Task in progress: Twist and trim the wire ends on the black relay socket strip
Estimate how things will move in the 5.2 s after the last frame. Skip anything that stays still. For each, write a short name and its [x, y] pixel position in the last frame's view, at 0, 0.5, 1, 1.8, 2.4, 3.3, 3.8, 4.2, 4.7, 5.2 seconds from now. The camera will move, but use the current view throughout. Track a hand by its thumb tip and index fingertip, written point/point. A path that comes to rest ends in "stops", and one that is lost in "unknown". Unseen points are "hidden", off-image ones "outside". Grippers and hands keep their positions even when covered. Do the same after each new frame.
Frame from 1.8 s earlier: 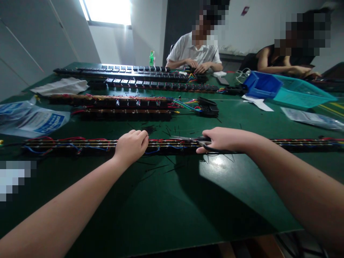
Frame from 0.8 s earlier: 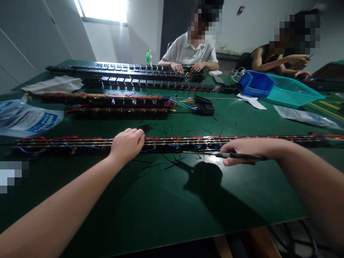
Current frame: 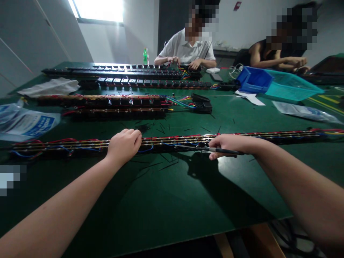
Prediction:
black-handled scissors: [209, 150] [205, 152] [239, 154] [234, 152] [235, 153] [233, 139] [233, 139] [279, 147] [263, 153] [259, 153]
left hand: [141, 135]/[138, 139] [141, 136]/[139, 138] [162, 158]/[163, 155] [207, 162]/[208, 157] [206, 165]/[209, 161] [221, 128]/[220, 130] [221, 129]/[224, 126] [221, 123]/[220, 123] [232, 156]/[227, 156] [235, 158]/[233, 156]
right hand: [207, 158]/[217, 155] [206, 161]/[216, 156] [238, 163]/[249, 160] [234, 160]/[244, 158] [234, 163]/[244, 160] [234, 150]/[244, 143] [232, 147]/[243, 143] [271, 152]/[266, 147] [263, 163]/[270, 161] [258, 161]/[268, 160]

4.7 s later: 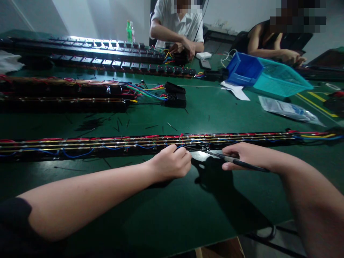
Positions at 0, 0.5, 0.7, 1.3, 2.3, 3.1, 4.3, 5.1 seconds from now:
black-handled scissors: [224, 157] [219, 156] [218, 155] [188, 126] [159, 123] stops
left hand: [187, 159]/[184, 158] [188, 162]/[188, 159] [188, 162]/[187, 160] [146, 190]/[160, 182] [41, 199]/[53, 190] [97, 172]/[99, 175] [150, 132]/[158, 136] [149, 133]/[156, 136]
right hand: [220, 169]/[231, 165] [215, 166]/[229, 163] [215, 166]/[227, 162] [193, 134]/[194, 130] [149, 143]/[144, 143] [119, 166]/[116, 161] [161, 142]/[162, 146] [157, 140]/[159, 141]

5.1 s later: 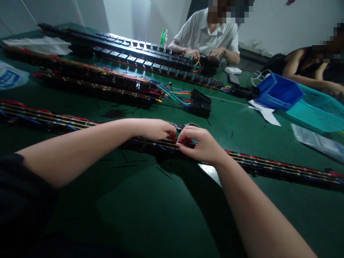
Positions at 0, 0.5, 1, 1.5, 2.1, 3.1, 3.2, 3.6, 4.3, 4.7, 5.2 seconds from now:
left hand: [168, 135]/[174, 140] [172, 128]/[179, 130] [175, 134]/[182, 133] [171, 135]/[175, 139] [169, 134]/[167, 137] [173, 137]/[178, 134] [174, 137]/[177, 134] stops
right hand: [178, 144]/[179, 146] [178, 143]/[180, 145] [178, 139]/[180, 140] [178, 146]/[181, 147] [178, 146]/[181, 146] [178, 139]/[181, 141] [178, 139]/[181, 141] [178, 139]/[181, 140] stops

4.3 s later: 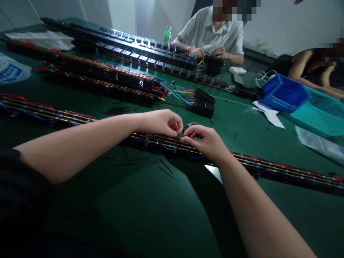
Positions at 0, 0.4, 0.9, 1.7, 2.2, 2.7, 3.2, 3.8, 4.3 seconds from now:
black-handled scissors: [186, 127] [186, 127] [186, 127] [186, 127] [186, 127] [186, 127] [186, 127] [190, 130] [193, 129]
right hand: [180, 138]/[183, 139] [180, 138]/[183, 139] [181, 139]/[183, 137] [182, 136]/[184, 136] [182, 137]/[180, 137] [183, 137]/[183, 139] [189, 129]/[190, 132] [195, 130]/[192, 128] [197, 132]/[196, 131]

